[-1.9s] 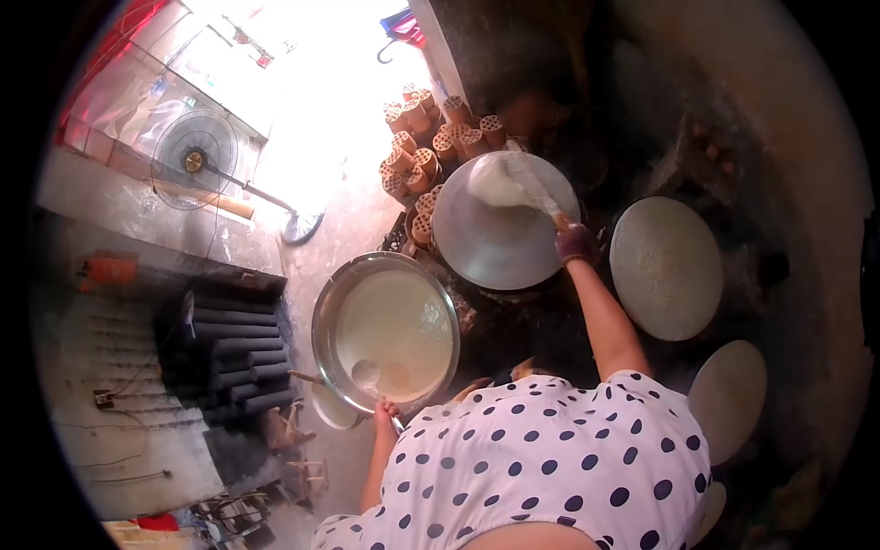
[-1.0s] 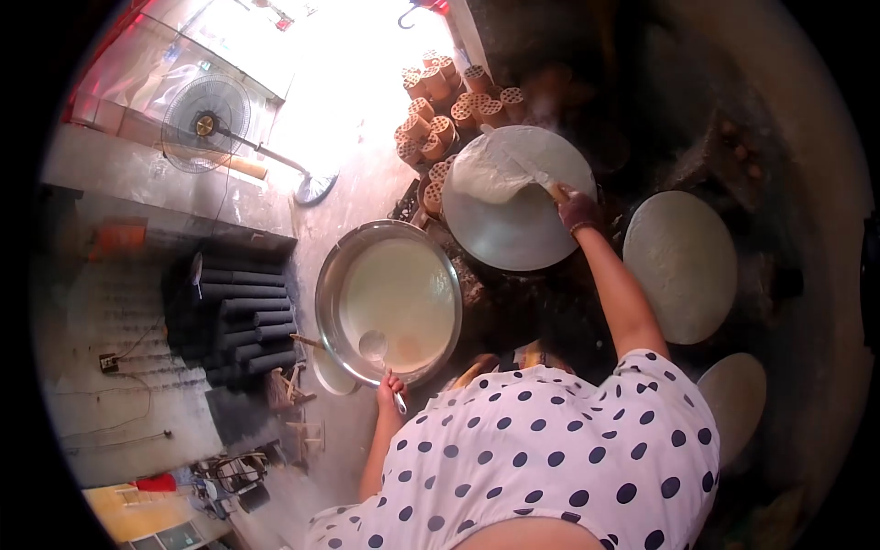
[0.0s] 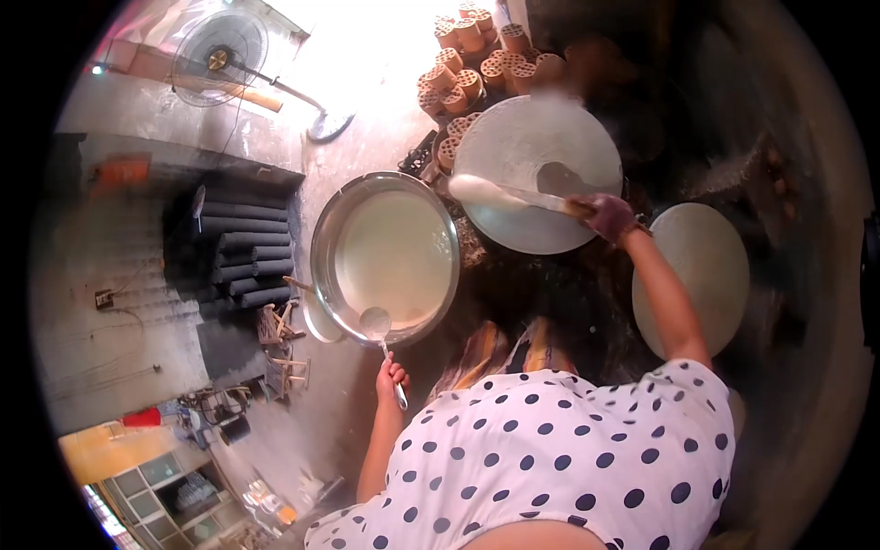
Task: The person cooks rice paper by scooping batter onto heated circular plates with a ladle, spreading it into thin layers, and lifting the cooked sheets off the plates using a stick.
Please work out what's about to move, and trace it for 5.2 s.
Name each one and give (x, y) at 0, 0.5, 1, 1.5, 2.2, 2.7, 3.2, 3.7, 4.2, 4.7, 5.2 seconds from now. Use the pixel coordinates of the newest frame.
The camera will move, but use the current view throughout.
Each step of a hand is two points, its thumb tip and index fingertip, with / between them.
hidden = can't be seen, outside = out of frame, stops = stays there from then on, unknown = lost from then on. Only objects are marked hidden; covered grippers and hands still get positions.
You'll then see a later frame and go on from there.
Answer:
metal ladle: (382, 341) (372, 314) (351, 322) (343, 323) (381, 305) (405, 291) (412, 292) (468, 241) (469, 223) (414, 275) (457, 397)
long flat spreading stick: (536, 199) (594, 222) (511, 238) (525, 257) (576, 247) (569, 217) (593, 246) (572, 241) (551, 250) (519, 272) (464, 384)
left hand: (387, 358)/(391, 353) (375, 340)/(380, 331) (350, 349)/(357, 340) (342, 345)/(349, 338) (377, 331)/(386, 322) (397, 320)/(407, 310) (398, 335)/(411, 321) (459, 269)/(468, 266) (458, 251)/(473, 246) (394, 316)/(412, 296) (407, 411)/(433, 401)
right hand: (581, 218)/(572, 199) (612, 262)/(612, 241) (493, 261)/(491, 268) (516, 280)/(512, 286) (567, 267)/(562, 276) (577, 243)/(580, 238) (586, 277)/(593, 268) (588, 289)/(591, 275) (564, 286)/(563, 271) (546, 312)/(546, 295) (473, 426)/(481, 415)

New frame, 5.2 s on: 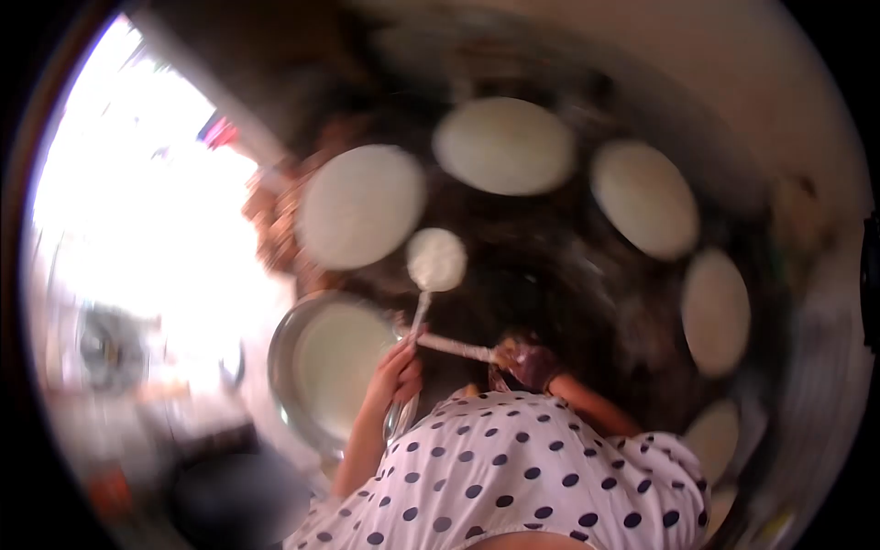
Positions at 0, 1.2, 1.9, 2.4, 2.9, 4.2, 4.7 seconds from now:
metal ladle: (425, 296) (732, 381) (742, 389) (751, 432) (743, 444) (755, 437) (735, 398)
long flat spreading stick: (465, 349) (725, 462) (756, 471) (765, 519) (719, 486) (690, 468) (688, 480)
round rice paper sheet: (711, 440) (706, 446) (729, 455) (738, 532) (704, 515) stops
left hand: (412, 349)/(423, 327) (725, 387)/(720, 386) (739, 386)/(733, 387) (747, 426)/(743, 428) (743, 439)/(737, 441) (741, 436)/(746, 432) (720, 394)/(719, 397)
right hand: (511, 365)/(505, 352) (711, 471)/(707, 475) (737, 483)/(734, 487) outside/(751, 549) (701, 506)/(702, 504) (671, 467)/(672, 470) (675, 474)/(672, 478)

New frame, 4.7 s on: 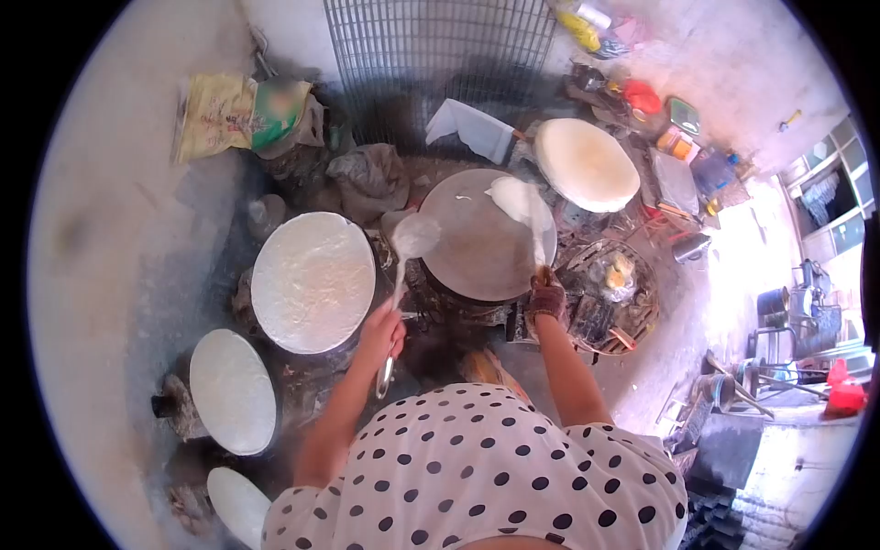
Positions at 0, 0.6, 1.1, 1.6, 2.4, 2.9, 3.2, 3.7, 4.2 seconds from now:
metal ladle: (401, 265) (368, 329) (415, 339) (429, 364) (425, 359) (446, 391) (436, 398) (413, 431) (398, 444)
long flat spreading stick: (538, 245) (534, 229) (523, 210) (500, 219) (491, 239) (502, 243) (527, 266) (497, 294) (516, 296)
left hand: (397, 313)/(404, 296) (377, 376)/(380, 359) (430, 383)/(428, 365) (447, 400)/(446, 384) (442, 395)/(440, 379) (466, 425)/(464, 409) (453, 432)/(451, 417) (426, 463)/(427, 447) (411, 477)/(410, 460)
right hand: (530, 275)/(536, 269) (539, 259)/(543, 250) (536, 240)/(540, 230) (524, 236)/(522, 227) (524, 240)/(521, 231) (537, 234)/(529, 230) (573, 263)/(561, 252) (503, 328)/(500, 320) (525, 322)/(520, 319)

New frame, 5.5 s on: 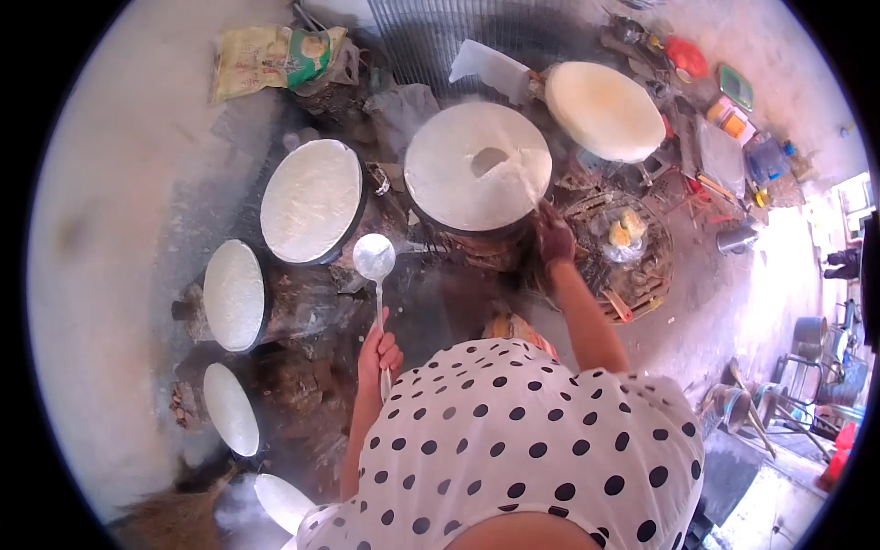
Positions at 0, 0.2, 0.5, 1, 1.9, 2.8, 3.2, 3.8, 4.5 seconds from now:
metal ladle: (380, 286) (382, 292) (387, 293) (428, 216) (379, 261) (265, 331) (271, 313) (282, 281) (375, 269)
long flat spreading stick: (531, 191) (508, 199) (516, 203) (512, 211) (466, 255) (307, 128) (282, 124) (468, 15) (546, 106)
round rice paper sheet: (311, 201) (311, 201) (311, 201) (311, 201) (311, 201) (313, 202) (287, 196) (423, 91) (607, 100)
left hand: (378, 329)/(387, 311) (378, 334)/(385, 318) (383, 333)/(393, 318) (429, 237)/(436, 234) (377, 298)/(387, 282) (274, 362)/(278, 350) unknown
right hand: (529, 222)/(526, 207) (509, 222)/(513, 213) (515, 229)/(516, 218) (543, 252)/(540, 234) (523, 269)/(516, 251) (325, 143)/(339, 136) (303, 137)/(311, 131) (478, 61)/(479, 49) (585, 121)/(583, 120)

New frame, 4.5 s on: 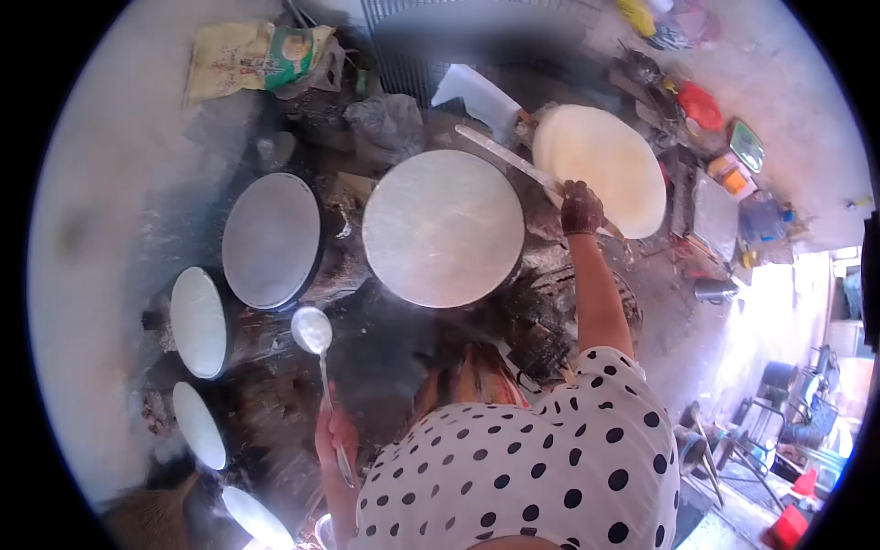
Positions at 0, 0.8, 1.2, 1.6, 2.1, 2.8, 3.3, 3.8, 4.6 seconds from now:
metal ladle: (322, 359) outside (401, 543) (394, 540) outside (264, 512) (218, 289) (245, 223) (160, 273)
long flat spreading stick: (529, 168) (334, 527) (374, 541) (396, 532) outside (292, 471) (309, 253) (303, 228) (292, 227)
left hand: (326, 408)/(332, 387) outside (411, 543)/(412, 539) (398, 538)/(398, 538) outside (295, 532)/(288, 519) (230, 316)/(234, 310) (253, 236)/(256, 240) (174, 304)/(173, 288)
right hand: (571, 192)/(569, 189) (346, 515)/(333, 515) (372, 536)/(372, 532) (399, 530)/(395, 528) outside (333, 475)/(313, 467) (363, 298)/(347, 283) (317, 263)/(318, 247) (294, 258)/(303, 246)

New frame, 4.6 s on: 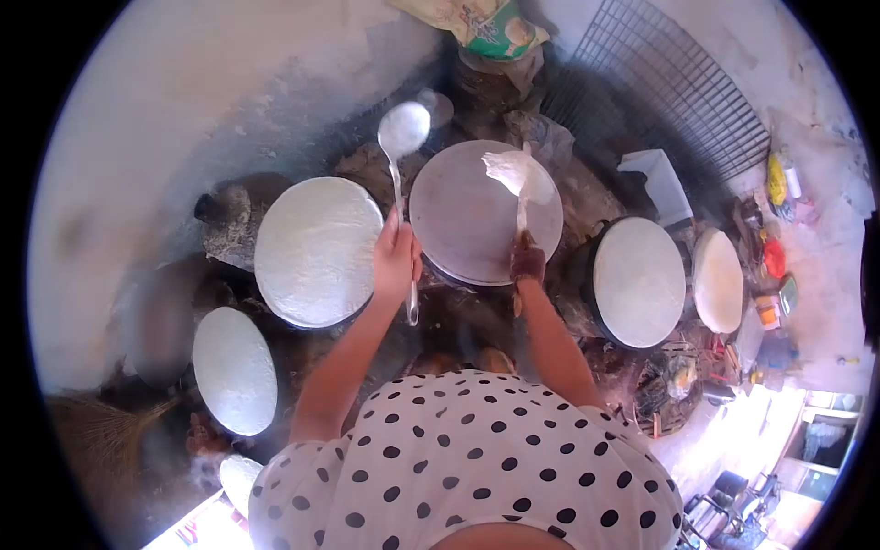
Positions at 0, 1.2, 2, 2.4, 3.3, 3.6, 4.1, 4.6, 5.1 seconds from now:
metal ladle: (395, 168) (395, 314) (398, 333) (394, 330) (417, 378) (401, 388) (368, 430) (354, 436) (384, 409)
long flat spreading stick: (523, 213) (492, 195) (495, 208) (493, 217) (500, 218) (556, 229) (442, 284) (508, 286) (526, 275)
left hand: (404, 225)/(400, 201) (403, 359)/(408, 342) (407, 374)/(412, 357) (406, 370)/(410, 353) (432, 413)/(433, 397) (416, 424)/(417, 407) (382, 464)/(384, 449) (370, 470)/(370, 453) (394, 448)/(398, 430)
right hand: (511, 244)/(521, 237) (519, 216)/(516, 207) (523, 219)/(522, 215) (530, 223)/(523, 209) (543, 217)/(535, 207) (566, 257)/(560, 245) (440, 292)/(444, 302) (501, 299)/(495, 308) (536, 297)/(531, 306)

